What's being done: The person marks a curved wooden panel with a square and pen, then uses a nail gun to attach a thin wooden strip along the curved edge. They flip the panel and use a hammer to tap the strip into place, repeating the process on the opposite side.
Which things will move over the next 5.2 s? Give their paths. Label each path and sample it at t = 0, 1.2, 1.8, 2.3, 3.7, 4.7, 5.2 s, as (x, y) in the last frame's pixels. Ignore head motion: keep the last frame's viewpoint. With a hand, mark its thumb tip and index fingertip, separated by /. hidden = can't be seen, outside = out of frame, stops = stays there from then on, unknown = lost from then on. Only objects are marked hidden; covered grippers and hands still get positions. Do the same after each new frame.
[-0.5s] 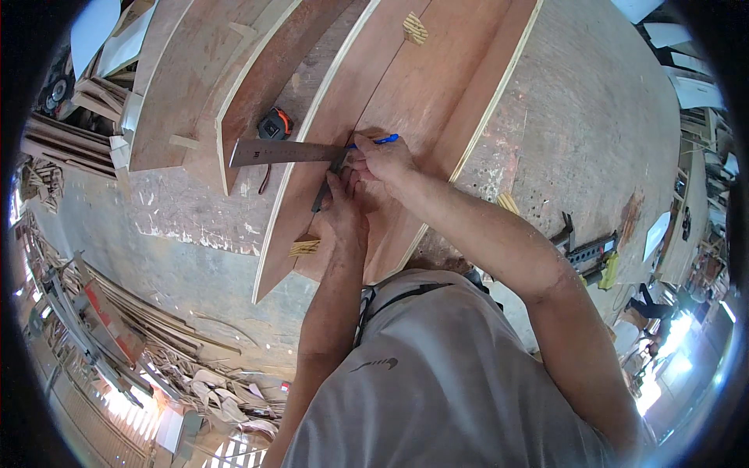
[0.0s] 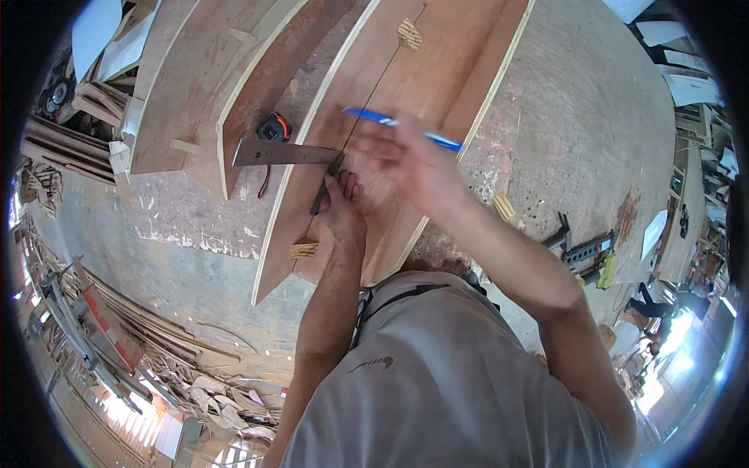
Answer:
metal try square: (304, 154) (511, 189) (357, 140) (362, 127) (354, 121) (351, 132) (351, 133)
blue pen: (403, 129) (512, 204) (519, 166) (466, 150) (388, 106) (376, 113) (376, 117)
left hand: (329, 176)/(338, 173) (413, 245)/(414, 248) (345, 187)/(341, 188) (343, 167)/(336, 165) (328, 171)/(321, 172) (328, 171)/(327, 174) (328, 169)/(327, 168)
right hand: (403, 117)/(382, 114) (497, 204)/(486, 194) (503, 160)/(499, 142) (453, 146)/(447, 137) (375, 115)/(375, 109) (366, 122)/(365, 114) (364, 125)/(362, 115)

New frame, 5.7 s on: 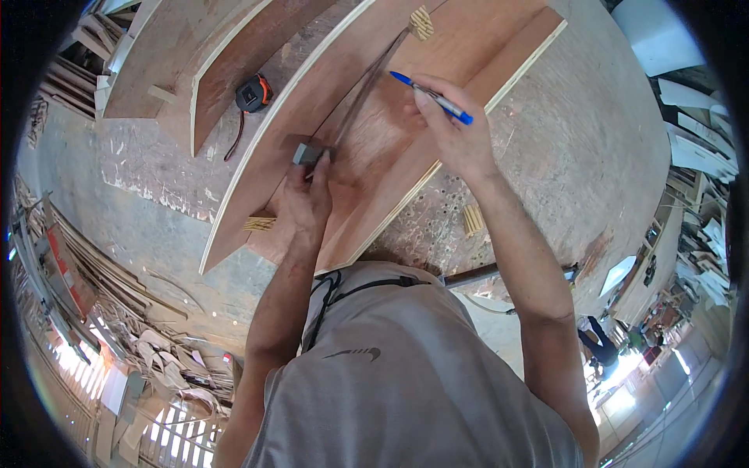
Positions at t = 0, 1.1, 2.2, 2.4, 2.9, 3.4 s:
metal try square: (355, 110) (312, 91) (283, 108) (282, 111) (289, 104) (290, 104)
blue pen: (432, 97) (357, 79) (372, 106) (364, 110) (354, 110) (354, 106)
left hand: (322, 156)/(316, 151) (330, 127)/(319, 123) (312, 129)/(321, 123) (313, 132)/(322, 124) (317, 128)/(323, 120) (321, 128)/(325, 121)
right hand: (421, 95)/(414, 79) (346, 85)/(346, 73) (376, 117)/(372, 108) (366, 120)/(365, 117) (355, 118)/(353, 120) (363, 110)/(356, 109)

